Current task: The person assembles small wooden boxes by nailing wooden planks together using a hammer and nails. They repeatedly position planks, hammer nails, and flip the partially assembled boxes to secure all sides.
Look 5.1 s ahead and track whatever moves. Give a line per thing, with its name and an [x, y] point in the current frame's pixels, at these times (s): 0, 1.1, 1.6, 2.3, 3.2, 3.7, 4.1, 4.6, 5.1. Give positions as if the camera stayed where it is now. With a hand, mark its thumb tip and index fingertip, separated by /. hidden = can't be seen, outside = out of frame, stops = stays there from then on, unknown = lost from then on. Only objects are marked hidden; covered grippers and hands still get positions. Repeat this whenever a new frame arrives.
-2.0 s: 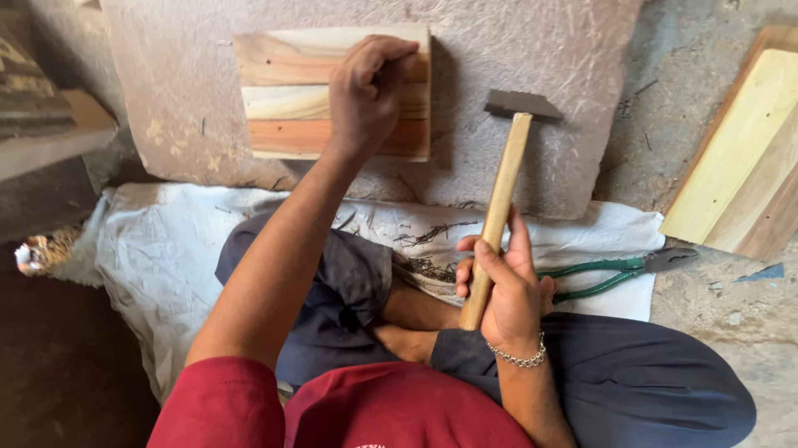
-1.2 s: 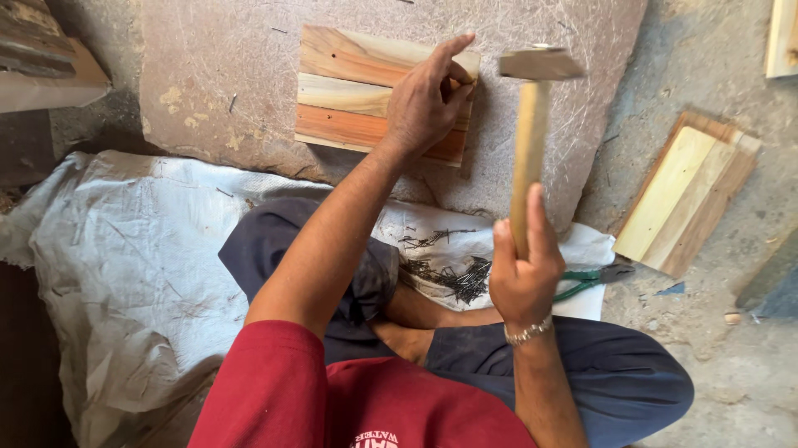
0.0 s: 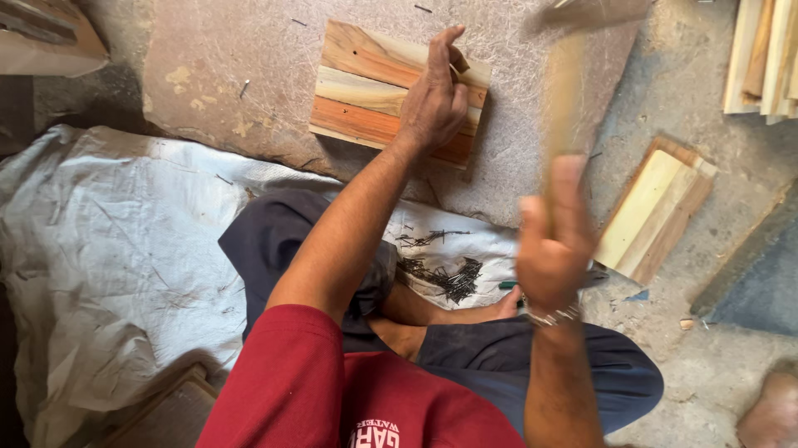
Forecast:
wooden-handled hammer: [564, 106] [523, 188] [525, 186] [531, 154] [532, 170] [522, 147] [541, 120] [657, 107] [775, 197]
left hand: [452, 84]/[457, 27] [462, 280]/[461, 262] [456, 276]/[455, 275] [420, 164]/[426, 151] [475, 71]/[478, 68] [464, 88]/[467, 43] [463, 90]/[455, 19] [450, 87]/[447, 13] [440, 77]/[442, 21]
right hand: [539, 207]/[575, 168] [508, 218]/[530, 189] [511, 216]/[533, 188] [474, 137]/[480, 123] [502, 211]/[528, 204] [501, 215]/[547, 172] [513, 210]/[548, 169] [571, 214]/[614, 194] [583, 224]/[652, 202]

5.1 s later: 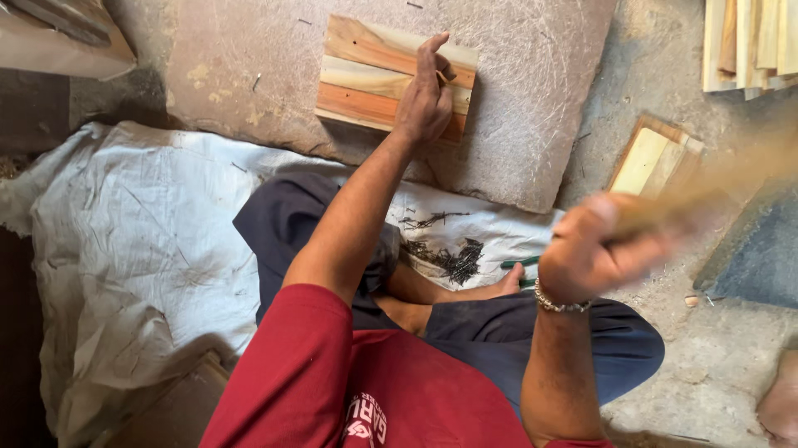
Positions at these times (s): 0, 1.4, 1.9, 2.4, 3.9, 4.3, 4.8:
wooden-handled hammer: [729, 180] [469, 208] [524, 220] [523, 201] [537, 125] [534, 127] [535, 103]
left hand: [437, 91]/[439, 41] [441, 249]/[440, 242] [450, 224]/[448, 222] [459, 97]/[457, 97] [464, 107]/[456, 51] [462, 109]/[453, 47] [443, 94]/[448, 56]
right hand: [567, 211]/[626, 188] [465, 250]/[474, 220] [510, 247]/[514, 228] [508, 231]/[515, 209] [506, 206]/[541, 177] [518, 205]/[553, 173] [520, 201]/[553, 168]

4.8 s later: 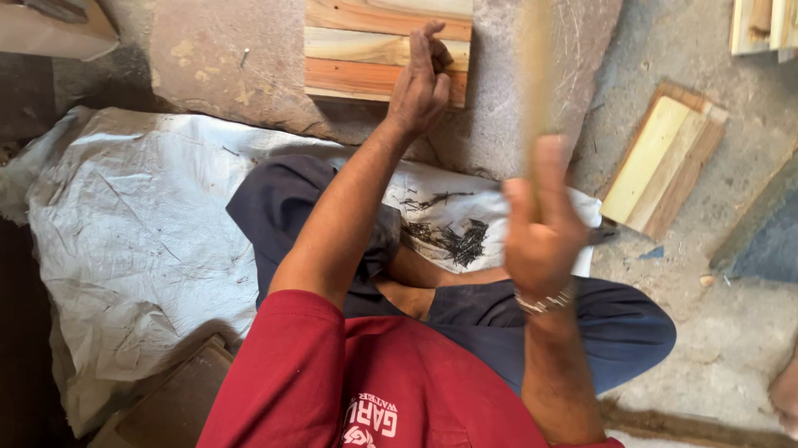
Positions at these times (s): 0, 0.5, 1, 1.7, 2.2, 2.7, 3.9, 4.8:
wooden-handled hammer: [537, 81] [479, 161] [511, 201] [552, 197] [493, 143] [468, 144] [504, 190] [536, 188]
wooden box with striped plank base: [388, 47] [388, 47] [386, 57] [401, 82] [399, 69] [391, 72] [392, 62] [400, 79]
left hand: [438, 68]/[442, 25] [439, 62]/[441, 35] [414, 77]/outside [411, 96]/[392, 81] [413, 73]/[410, 55] [373, 98]/[342, 58] [344, 52]/[344, 48] [331, 21]/outside
right hand: [520, 190]/[555, 155] [471, 224]/[495, 191] [481, 230]/[512, 198] [521, 226]/[557, 195] [485, 199]/[512, 158] [472, 189]/[497, 146] [486, 227]/[517, 190] [504, 207]/[532, 179]

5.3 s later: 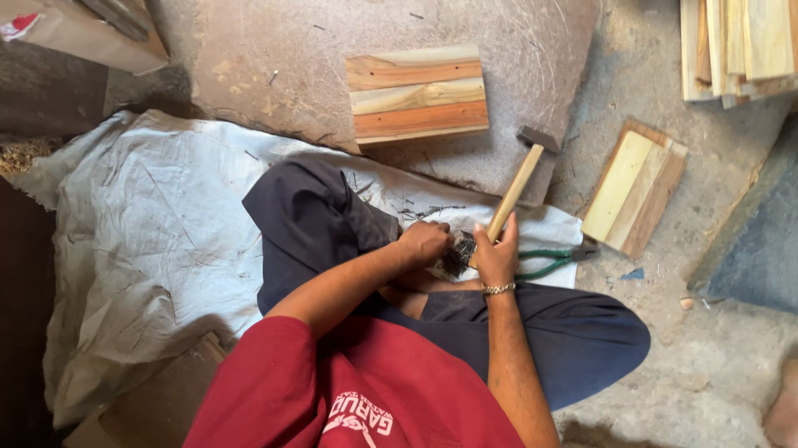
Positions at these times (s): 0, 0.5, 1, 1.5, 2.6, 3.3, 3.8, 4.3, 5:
wooden-handled hammer: [512, 195] [490, 175] [490, 175] [490, 175] [517, 167] [516, 171] [510, 163] [476, 77] [534, 27]
left hand: [440, 252]/[444, 248] [448, 239]/[447, 228] [419, 168]/[427, 158] [415, 142]/[424, 127] [433, 144]/[443, 140] [453, 43]/[458, 40] [452, 53]/[454, 52] [454, 63]/[444, 7] [442, 60]/[432, 1]
right hand: [475, 222]/[515, 206] [464, 53]/[464, 36] [457, 58]/[469, 53] [414, 170]/[420, 160] [499, 175]/[512, 166] [487, 197]/[509, 196] [498, 186]/[498, 177] [464, 135]/[488, 100] [511, 123]/[539, 93]

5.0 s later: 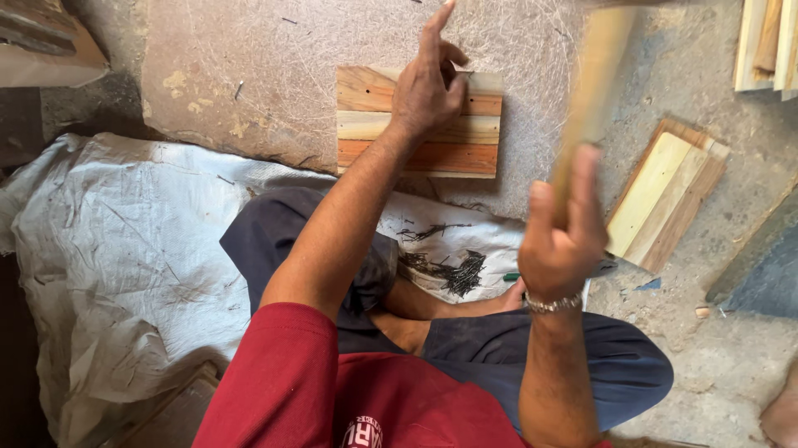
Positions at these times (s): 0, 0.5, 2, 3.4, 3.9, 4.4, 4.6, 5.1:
wooden-handled hammer: [591, 93] [743, 149] [528, 200] [487, 163] [487, 163] [503, 182] [492, 179] [380, 123]
wooden box with striped plank base: [419, 123] [419, 123] [419, 123] [412, 110] stops
left hand: [454, 73]/[444, 5] [439, 73]/[436, 20] [453, 281]/[448, 275] [353, 81]/[353, 75] [370, 46]/[370, 41] [370, 51]/[369, 44] [368, 55]/[366, 47] [369, 62]/[347, 22]
right hand: [547, 194]/[587, 170] [635, 202]/[726, 195] [509, 218]/[532, 193] [373, 68]/[380, 57] [386, 72]/[399, 46] [488, 214]/[501, 216] [496, 205]/[489, 194] [410, 181]/[429, 135]

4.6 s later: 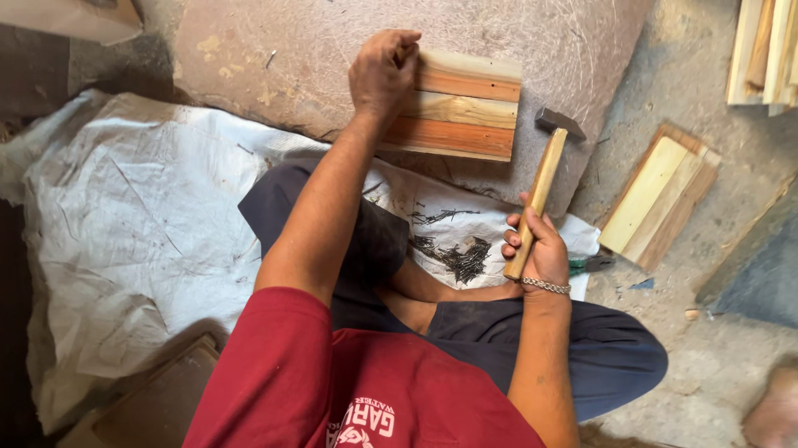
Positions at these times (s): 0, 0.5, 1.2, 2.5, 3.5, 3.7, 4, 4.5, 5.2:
wooden-handled hammer: [540, 187] [448, 122] [460, 72] [496, 180] [532, 194] [575, 205] outside [535, 235] [561, 217]
wooden box with striped plank base: [445, 103] [445, 103] [445, 103] [444, 106] [511, 47] [517, 37] [500, 30] [491, 38] [464, 64]
left hand: [415, 50]/[414, 41] [412, 57]/[397, 14] [400, 62]/[376, 5] [384, 44]/[368, 14] [487, 76]/[515, 5] [489, 55]/outside [464, 48]/outside [469, 43]/outside [443, 69]/[408, 61]
right hand: [531, 212]/[523, 200] [454, 182]/[479, 137] [450, 158]/[470, 116] [483, 219]/[514, 198] [494, 215]/[518, 184] [527, 219]/[561, 186] [619, 226]/[691, 185] [507, 244]/[534, 211] [523, 227]/[553, 199]

